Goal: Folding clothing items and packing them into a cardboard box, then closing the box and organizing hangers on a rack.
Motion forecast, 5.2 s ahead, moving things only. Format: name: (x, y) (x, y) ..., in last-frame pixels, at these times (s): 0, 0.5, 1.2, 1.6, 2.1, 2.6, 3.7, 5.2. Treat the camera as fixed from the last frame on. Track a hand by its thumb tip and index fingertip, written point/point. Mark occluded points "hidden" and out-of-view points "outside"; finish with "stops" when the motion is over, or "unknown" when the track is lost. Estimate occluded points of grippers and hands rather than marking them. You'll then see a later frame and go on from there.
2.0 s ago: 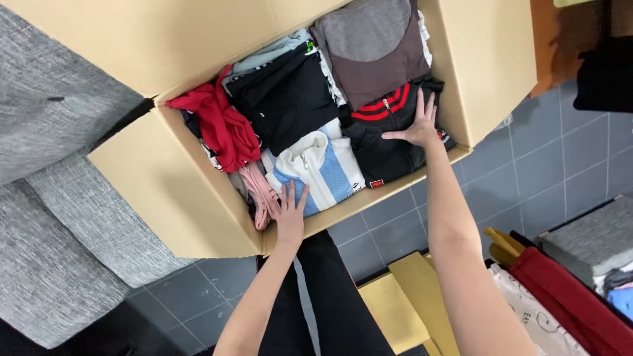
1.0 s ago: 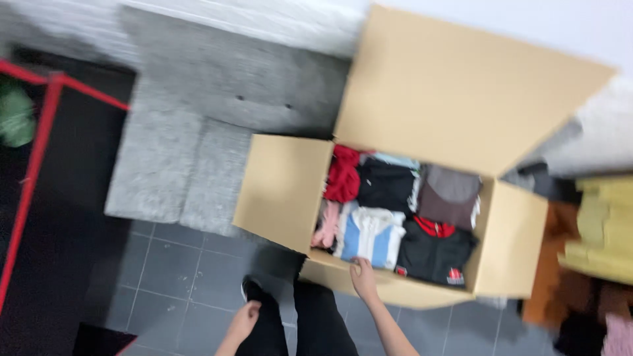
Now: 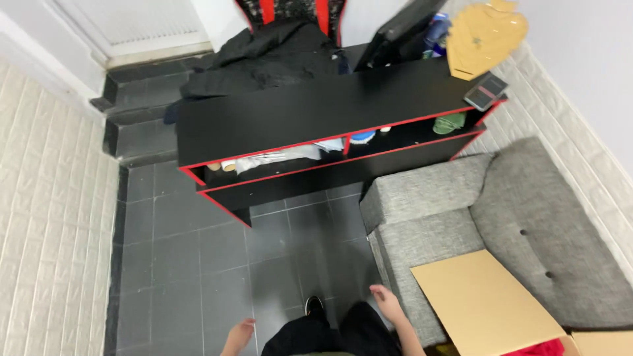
black quilted jacket: (265, 61) (265, 61) (265, 69) (263, 69) (241, 47) (161, 36) (189, 252) (280, 137)
dark grey plastic hanger: hidden hidden (332, 49) (324, 40) (266, 9) outside (177, 173) (282, 78)
left hand: (258, 325)/(262, 316) (256, 220)/(253, 211) (233, 118)/(214, 114) (233, 116)/(215, 112) (236, 124)/(217, 116) (225, 192)/(214, 188) (170, 273)/(156, 286) (261, 111)/(257, 104)
right hand: (374, 292)/(369, 286) (350, 175)/(345, 170) (329, 62)/(336, 60) (317, 49)/(324, 50) (284, 28)/(280, 15) outside (219, 162)/(202, 145) (280, 84)/(281, 79)

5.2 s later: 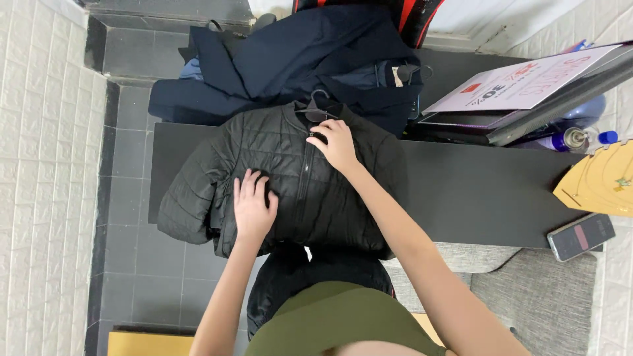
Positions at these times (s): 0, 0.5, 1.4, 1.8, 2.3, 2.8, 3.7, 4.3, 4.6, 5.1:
black quilted jacket: (292, 183) (290, 184) (286, 180) (286, 180) (287, 189) (285, 182) (308, 179) (303, 176) (296, 175) (303, 179)
dark grey plastic hanger: (315, 112) (315, 112) (315, 112) (313, 116) (330, 133) (346, 60) (453, 194) (454, 184) stops
left hand: (269, 193)/(266, 178) (307, 129)/(306, 128) (285, 116)/(281, 117) (279, 130)/(265, 130) (248, 112)/(249, 108) (281, 131)/(269, 110) (297, 203)/(297, 199) (301, 201)/(299, 200) (304, 198)/(300, 197) (317, 139)/(310, 142)
right hand: (309, 139)/(311, 130) (311, 130)/(311, 130) (315, 119)/(319, 112) (307, 115)/(320, 117) (348, 141)/(358, 147) (370, 98)/(368, 109) (452, 203)/(449, 192) (448, 208)/(441, 183) (301, 230)/(305, 220) (295, 224)/(303, 216)

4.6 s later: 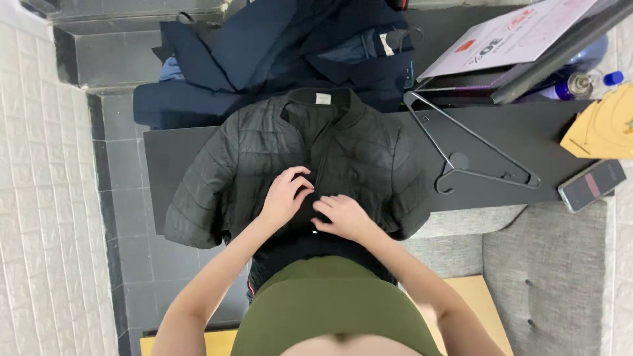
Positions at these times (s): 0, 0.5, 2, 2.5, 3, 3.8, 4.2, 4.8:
black quilted jacket: (302, 166) (309, 170) (292, 211) (336, 307) outside outside outside outside
left hand: (313, 189)/(309, 188) (318, 127)/(312, 131) (260, 202)/(242, 170) (290, 280)/(290, 259) outside outside outside outside
right hand: (314, 220)/(317, 210) (307, 216)/(314, 206) (372, 208)/(388, 206) outside outside outside outside outside

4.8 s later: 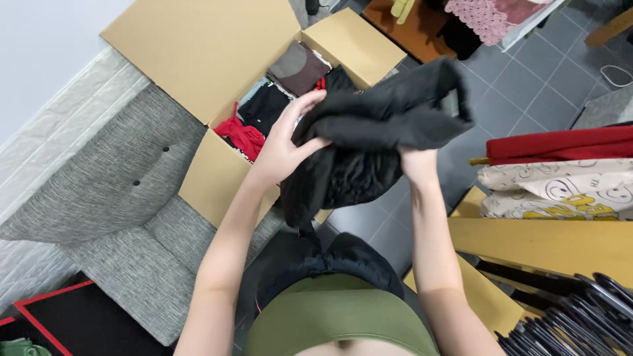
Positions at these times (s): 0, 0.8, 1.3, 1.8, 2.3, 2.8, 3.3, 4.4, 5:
black quilted jacket: (366, 133) (281, 60) (296, 87) (299, 103) (293, 107) (290, 102) (289, 111) (289, 117) (289, 109)
left hand: (331, 141)/(322, 94) (285, 164)/(246, 147) (305, 151)/(285, 131) (281, 139)/(261, 155) (269, 129)/(265, 142) (262, 141)/(235, 148) (284, 126)/(257, 128) (268, 142)/(256, 106) (275, 130)/(261, 108)
right hand: (383, 138)/(399, 110) (290, 46)/(302, 32) (341, 53)/(343, 60) (346, 69)/(352, 85) (333, 80)/(342, 97) (346, 78)/(363, 62) (316, 99)/(320, 75) (314, 106)/(284, 89) (308, 98)/(294, 76)

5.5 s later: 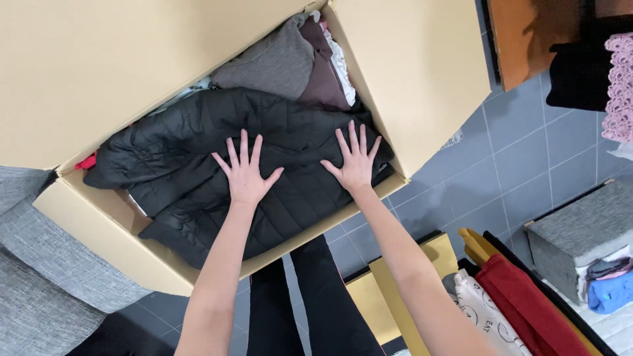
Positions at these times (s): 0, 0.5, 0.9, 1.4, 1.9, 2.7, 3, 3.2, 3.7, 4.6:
black quilted jacket: (242, 168) (238, 171) (242, 170) (240, 167) (241, 165) (229, 200) (229, 200) (229, 200) (229, 200) hidden
left hand: (281, 168)/(260, 135) (286, 179)/(262, 147) (298, 226)/(295, 195) (251, 211)/(223, 189) (250, 198)/(219, 176) (217, 354)/(210, 340) outside outside outside outside
right hand: (319, 161)/(336, 128) (317, 166)/(335, 131) (282, 157)/(279, 121) (317, 154)/(342, 123) (337, 146)/(366, 125) (285, 253)/(284, 241) (244, 317)/(240, 312) outside/(220, 355) outside outside

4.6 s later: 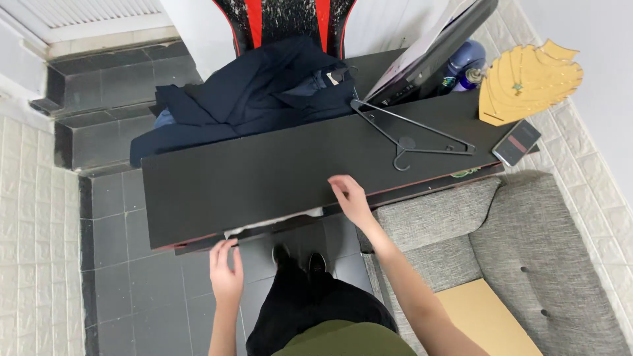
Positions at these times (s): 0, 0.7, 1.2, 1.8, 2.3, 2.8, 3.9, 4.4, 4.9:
navy blue blazer: (252, 99) (254, 114) (258, 112) (231, 79) (166, 73) outside outside outside outside
black hanger with round tag: (338, 75) (337, 72) (333, 65) (249, 26) (101, 4) outside outside outside outside
left hand: (234, 251)/(236, 242) (238, 175)/(229, 157) (237, 175)/(227, 156) (209, 188)/(204, 179) (219, 264)/(195, 264) outside outside outside outside
right hand: (334, 185)/(328, 181) (329, 106)/(341, 96) (329, 104)/(350, 97) (274, 65)/(283, 69) (168, 39)/(182, 25) outside outside outside outside

